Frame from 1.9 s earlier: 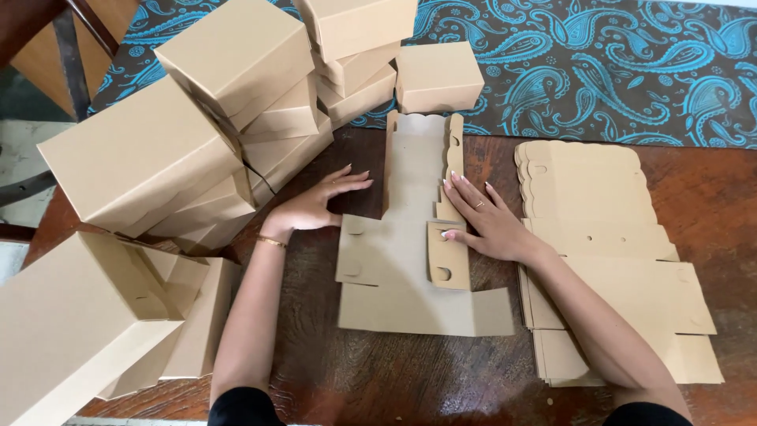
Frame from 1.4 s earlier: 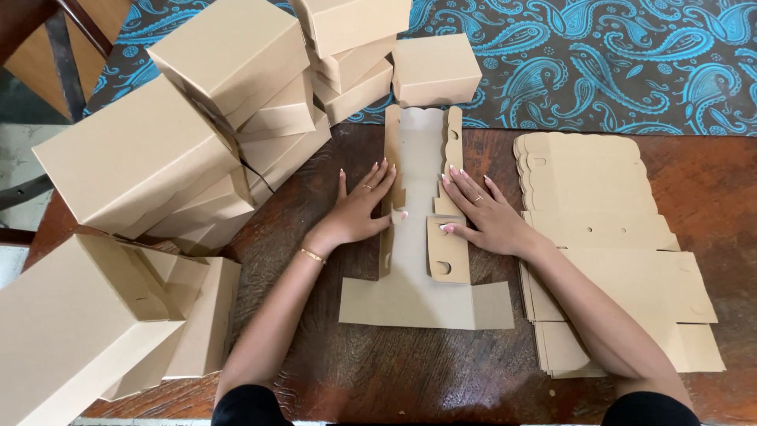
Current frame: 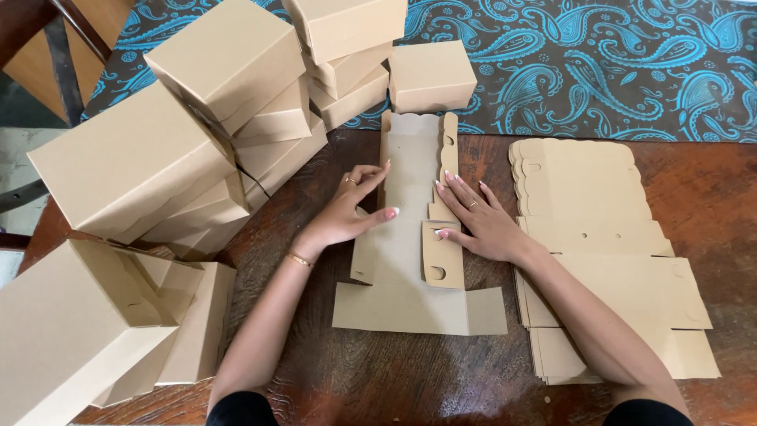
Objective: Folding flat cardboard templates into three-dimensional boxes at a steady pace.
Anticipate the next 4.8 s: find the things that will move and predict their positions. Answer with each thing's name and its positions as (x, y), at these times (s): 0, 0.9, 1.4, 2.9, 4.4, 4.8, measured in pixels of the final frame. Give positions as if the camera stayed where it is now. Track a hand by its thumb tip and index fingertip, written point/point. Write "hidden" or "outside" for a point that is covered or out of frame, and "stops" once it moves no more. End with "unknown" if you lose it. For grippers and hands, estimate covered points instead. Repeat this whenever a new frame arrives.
left hand: (393, 216)/(389, 167) (409, 222)/(410, 178) (434, 254)/(427, 203) (436, 263)/(439, 216) (355, 299)/(376, 216) (403, 311)/(382, 216)
right hand: (439, 233)/(436, 189) (439, 233)/(436, 191) (438, 235)/(432, 198) (455, 302)/(440, 219) (440, 301)/(440, 217) (438, 299)/(439, 216)

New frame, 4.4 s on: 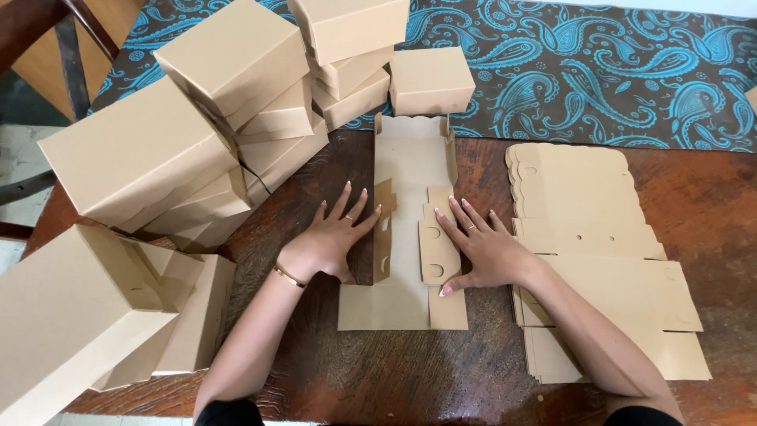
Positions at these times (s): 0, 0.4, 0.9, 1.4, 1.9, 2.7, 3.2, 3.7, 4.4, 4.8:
brown cardboard box template: (414, 225) (417, 223) (417, 222) (420, 224) (430, 243) (425, 238) (426, 239) (425, 242) stops
left hand: (353, 295)/(375, 214) (401, 306)/(382, 214) (405, 310)/(387, 213) (432, 327)/(422, 222) (437, 323)/(447, 227) (400, 156)/(382, 124) (393, 150)/(385, 124) (380, 150)/(386, 132) (382, 151)/(387, 141) (380, 160)/(386, 141)
right hand: (437, 298)/(438, 216) (435, 296)/(438, 215) (435, 298)/(438, 214) (424, 300)/(425, 223) (473, 185)/(473, 168) (449, 158)/(457, 151) (463, 153)/(469, 136) (467, 154)/(459, 139) (457, 159)/(456, 147) (459, 160)/(450, 143)

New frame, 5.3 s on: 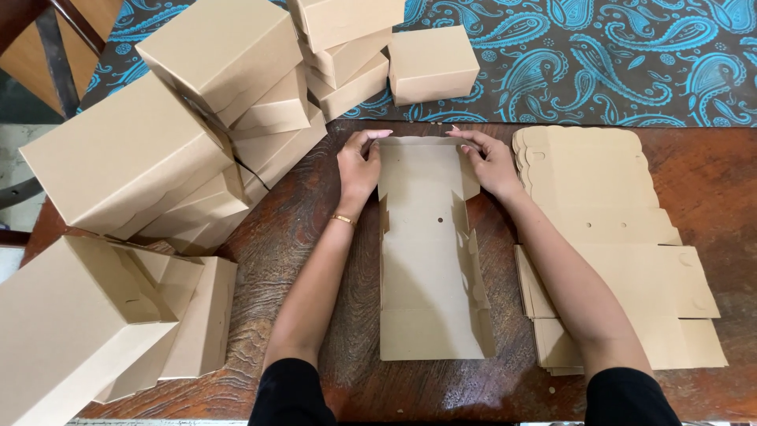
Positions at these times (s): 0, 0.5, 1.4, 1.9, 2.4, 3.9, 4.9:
brown cardboard box template: (427, 237) (427, 226) (426, 186) (449, 146) (430, 174) (425, 185) (402, 183)
left hand: (374, 145)/(387, 130) (366, 134)/(375, 121) (383, 131)/(375, 109) (375, 111)/(376, 84) (428, 141)/(412, 88) (453, 163)/(446, 125) (455, 172)/(452, 147)
right hand: (464, 146)/(449, 132) (450, 151)/(464, 132) (473, 132)/(471, 128) (534, 117)/(523, 134) (507, 149)/(504, 111) (484, 165)/(493, 166) (473, 180)/(483, 172)

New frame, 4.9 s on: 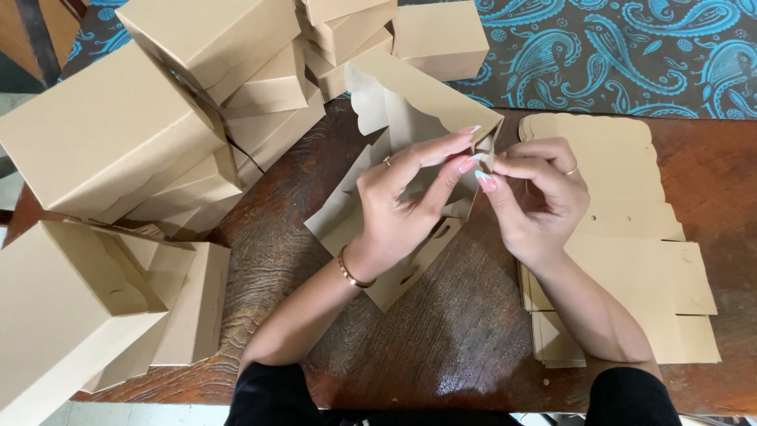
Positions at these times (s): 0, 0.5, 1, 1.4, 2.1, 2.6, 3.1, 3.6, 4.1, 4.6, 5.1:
brown cardboard box template: (408, 172) (410, 162) (395, 155) (443, 144) (453, 115) (464, 97) (473, 93) (458, 89) (468, 111) (476, 122) (468, 124)
left hand: (467, 162)/(466, 135) (465, 160)/(482, 145) (480, 158)/(511, 147) (445, 119)/(452, 96) (393, 70)/(362, 76) (413, 76)/outside (418, 68)/(387, 3) (391, 29)/(385, 54) (454, 81)/(434, 102) (463, 94)/(442, 85) (453, 91)/(439, 93)
right hand: (483, 170)/(494, 161) (494, 170)/(508, 161) (491, 175)/(508, 116) (531, 119)/(538, 53) (558, 95)/(557, 26) (581, 26)/outside outside (553, 54)/(522, 57) (494, 88)/(474, 113) (502, 92)/(498, 113) (476, 100)/(468, 120)

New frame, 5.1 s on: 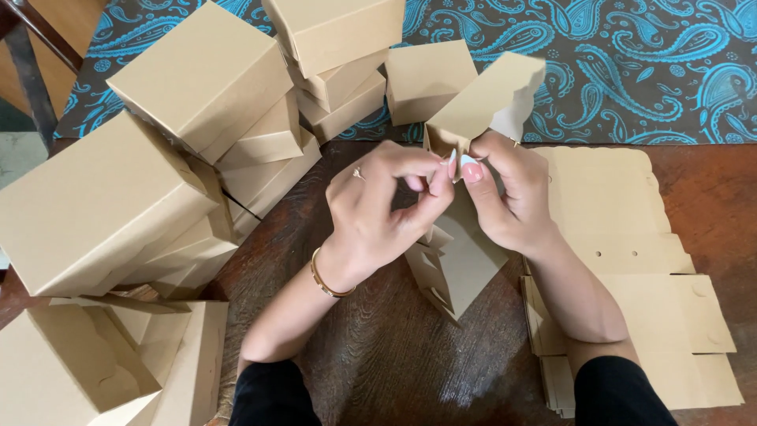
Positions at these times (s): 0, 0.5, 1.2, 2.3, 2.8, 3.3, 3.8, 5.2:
brown cardboard box template: (464, 189) (460, 176) (458, 187) (363, 132) (362, 131) (432, 116) (436, 140) (422, 114)
left hand: (446, 163)/(431, 168) (453, 177)/(467, 172) (481, 182)/(466, 119) (261, 87)/(246, 79) (198, 88)/(196, 44) (421, 158)/(379, 56) (381, 114)/(401, 87) (433, 139)/(449, 93)
right hand: (471, 162)/(463, 176) (474, 168)/(466, 177) (487, 145)/(478, 167) (507, 124)/(514, 76) (473, 196)/(466, 136) (478, 154)/(529, 86) (519, 123)/(548, 122) (470, 146)/(479, 149)

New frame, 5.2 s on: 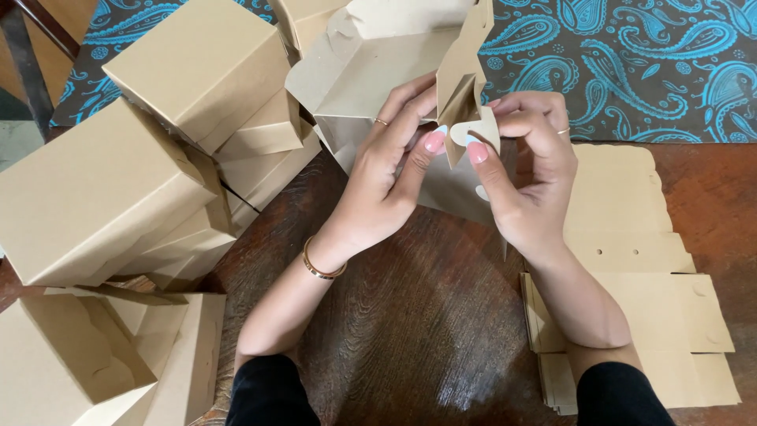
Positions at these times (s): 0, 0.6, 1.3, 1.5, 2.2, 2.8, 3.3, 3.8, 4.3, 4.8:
brown cardboard box template: (426, 106) (420, 100) (379, 99) (370, 88) (466, 75) (502, 91) (494, 97) (467, 115) (444, 103) (446, 112)
left hand: (437, 133)/(455, 85) (436, 136)/(453, 85) (429, 139)/(448, 77) (446, 145)/(469, 91) (517, 203)/(509, 133) (432, 153)/(435, 96) (382, 95)/(374, 89) (371, 105)/(365, 135) (405, 118)/(397, 143) (420, 128)/(411, 149)
right hand: (475, 140)/(483, 144) (495, 146)/(487, 161) (475, 165)/(489, 69) (460, 165)/(487, 82) (545, 133)/(551, 101) (594, 78)/(589, 40) (588, 79)/(575, 32) (544, 67)/(532, 48) (555, 58)/(547, 71) (487, 110)/(472, 131)

